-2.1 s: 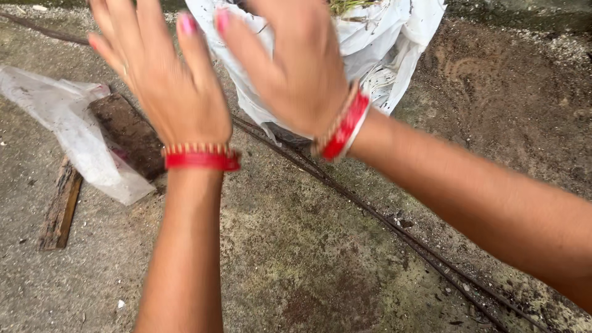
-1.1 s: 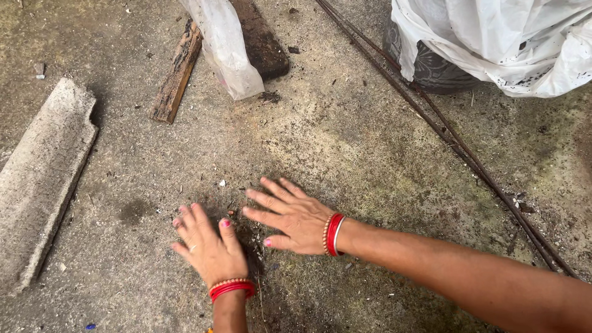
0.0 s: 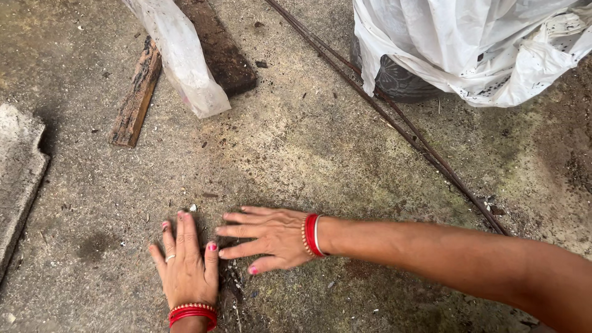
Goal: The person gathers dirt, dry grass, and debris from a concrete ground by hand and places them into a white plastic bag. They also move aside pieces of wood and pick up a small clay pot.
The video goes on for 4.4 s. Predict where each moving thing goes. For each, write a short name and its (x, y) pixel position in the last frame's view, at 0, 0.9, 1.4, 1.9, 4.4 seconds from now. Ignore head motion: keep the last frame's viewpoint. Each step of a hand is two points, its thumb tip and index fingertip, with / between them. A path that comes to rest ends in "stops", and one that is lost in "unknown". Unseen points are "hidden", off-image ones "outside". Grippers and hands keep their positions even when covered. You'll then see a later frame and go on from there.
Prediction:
small pile of dirt and debris: (227, 273) (234, 197) (233, 169) (234, 180) hidden
left hand: (213, 240)/(184, 213) (155, 264)/(137, 248) (200, 215)/(163, 201) (239, 187)/(216, 157) outside
right hand: (254, 274)/(222, 255) (255, 309)/(218, 286) (242, 240)/(224, 199) (258, 221)/(274, 163) unknown

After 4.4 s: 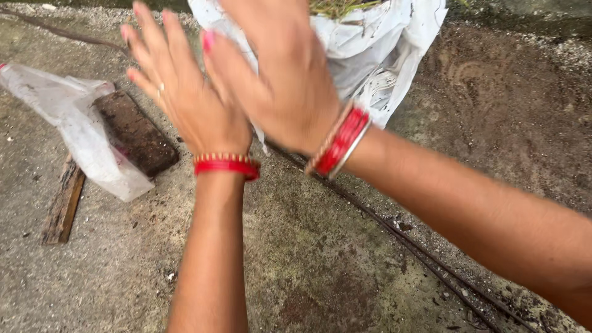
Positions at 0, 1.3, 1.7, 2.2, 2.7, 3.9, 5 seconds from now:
left hand: (210, 51)/(180, 26) (178, 287)/(139, 281) (202, 277)/(178, 259) (171, 283)/(140, 280) (174, 277)/(142, 276) (189, 262)/(161, 257) (215, 177)/(185, 165)

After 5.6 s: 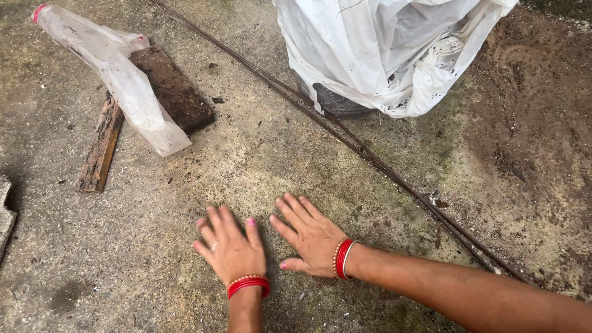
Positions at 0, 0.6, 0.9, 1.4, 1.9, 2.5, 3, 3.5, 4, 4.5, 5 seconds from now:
left hand: (250, 220)/(226, 207) (233, 226)/(199, 212) (203, 193)/(164, 186) (272, 223)/(255, 185) (216, 220)/(206, 199) (242, 223)/(234, 202) (256, 157)/(238, 134) outside outside outside outside
right hand: (279, 259)/(274, 212) (292, 235)/(293, 192) (286, 204)/(289, 163) (258, 177)/(257, 142) (277, 183)/(273, 150) (262, 240)/(257, 234) (287, 135)/(281, 134) outside outside unknown

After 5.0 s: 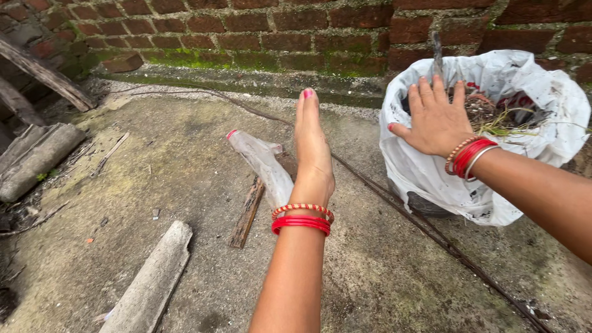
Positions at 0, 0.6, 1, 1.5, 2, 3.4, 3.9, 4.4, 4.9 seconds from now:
bin lined with white plastic bag: (481, 139) (481, 139) (481, 139) (481, 139) (481, 139) (587, 162) (583, 164) (515, 167) (209, 141)
left hand: (309, 92)/(304, 88) (295, 135)/(287, 131) (291, 155)/(293, 148) (336, 168)/(321, 153) (386, 177)/(360, 143) (506, 132)/(430, 111) (499, 146)/(478, 145) (422, 157)/(421, 153) (162, 161)/(159, 150)
right hand: (391, 126)/(413, 84) (398, 151)/(413, 112) (411, 169)/(436, 131) (413, 187)/(426, 147) (423, 195)/(420, 145) outside outside outside (288, 96)/(295, 83)

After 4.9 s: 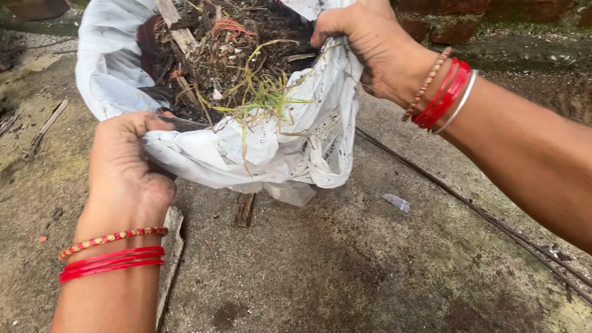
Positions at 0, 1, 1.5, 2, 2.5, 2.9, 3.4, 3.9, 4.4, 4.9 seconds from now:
bin lined with white plastic bag: (227, 93) (141, 113) (128, 103) (128, 103) (124, 96) (134, 97) (138, 100) (152, 92) (176, 92) (178, 82)
left hand: (160, 121)/(153, 108) (98, 123)/(98, 117) (100, 105)/(30, 95) (126, 101)/(65, 92) (131, 100)/(80, 92) (136, 102)/(82, 97) (143, 111)/(92, 107) (142, 104)/(91, 102) (138, 86)/(86, 88) (142, 94)/(94, 90)
right hand: (316, 37)/(323, 22) (194, 77)/(204, 76) (164, 87)/(169, 41) (166, 119)/(126, 89) (168, 125)/(138, 91) (185, 129)/(151, 90) (193, 158)/(156, 95) (185, 147)/(151, 87) (183, 125)/(159, 78) (183, 124)/(165, 79)

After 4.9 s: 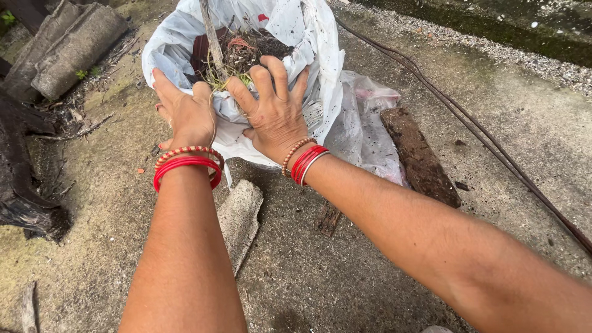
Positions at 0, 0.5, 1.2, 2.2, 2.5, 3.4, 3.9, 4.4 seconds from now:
bin lined with white plastic bag: (245, 74) (236, 85) (242, 116) (242, 116) (242, 116) (242, 116) (242, 116) (226, 89)
long curved grey cement tile: (236, 231) (236, 231) (236, 231) (179, 269) (124, 317) outside hidden hidden
left hand: (202, 85)/(151, 73) (188, 88)/(131, 74) (242, 235)/(208, 199) (210, 218)/(186, 190) (134, 254)/(91, 256) (161, 125)/(127, 91) (171, 77)/(150, 50) (180, 80)/(183, 63)
right hand: (245, 129)/(228, 79) (238, 137)/(221, 83) (212, 196)/(150, 190) (199, 211)/(219, 180) (166, 257)/(186, 224) (149, 115)/(141, 78) (183, 117)/(177, 85) (180, 120)/(175, 86)

